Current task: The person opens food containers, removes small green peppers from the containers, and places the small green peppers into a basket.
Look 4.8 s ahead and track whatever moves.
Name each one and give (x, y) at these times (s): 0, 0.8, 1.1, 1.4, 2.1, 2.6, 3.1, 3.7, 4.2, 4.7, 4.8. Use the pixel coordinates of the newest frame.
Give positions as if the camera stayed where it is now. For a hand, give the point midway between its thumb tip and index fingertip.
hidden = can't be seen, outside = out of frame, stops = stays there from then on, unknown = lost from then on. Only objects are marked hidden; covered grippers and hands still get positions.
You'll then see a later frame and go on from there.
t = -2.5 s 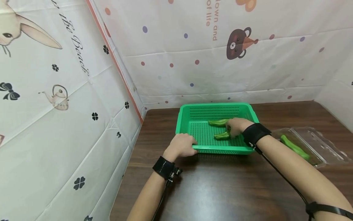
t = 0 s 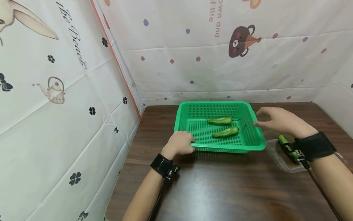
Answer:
small green pepper: (289, 148) (289, 148) (289, 148) (289, 148) (283, 143) (283, 143) (283, 145) (284, 144) (282, 143) stops
right hand: (257, 121) (285, 132) (285, 136) (283, 141) (288, 147) (288, 148) (289, 148) (293, 150) (291, 149) (287, 150) (287, 149)

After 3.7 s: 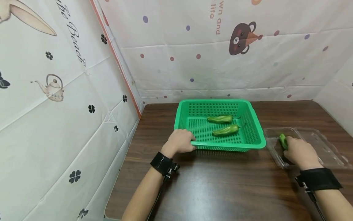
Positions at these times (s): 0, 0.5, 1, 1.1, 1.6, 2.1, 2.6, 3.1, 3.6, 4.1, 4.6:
right hand: (293, 149) (291, 148) (287, 149) stops

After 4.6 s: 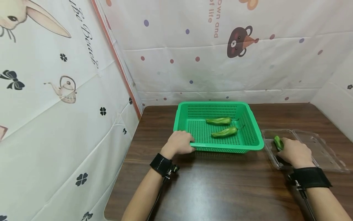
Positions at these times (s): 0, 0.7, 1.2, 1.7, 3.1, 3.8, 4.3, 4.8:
small green pepper: (279, 144) (278, 143) (284, 141) (286, 135) (257, 116) (233, 121) (227, 131) (226, 135)
right hand: (284, 149) (285, 150) (290, 147) (293, 139) (260, 118) (240, 122) (234, 130) (237, 130)

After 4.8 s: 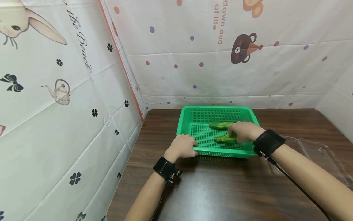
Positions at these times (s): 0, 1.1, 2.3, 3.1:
right hand: (241, 135) (233, 138) (232, 140) (232, 141)

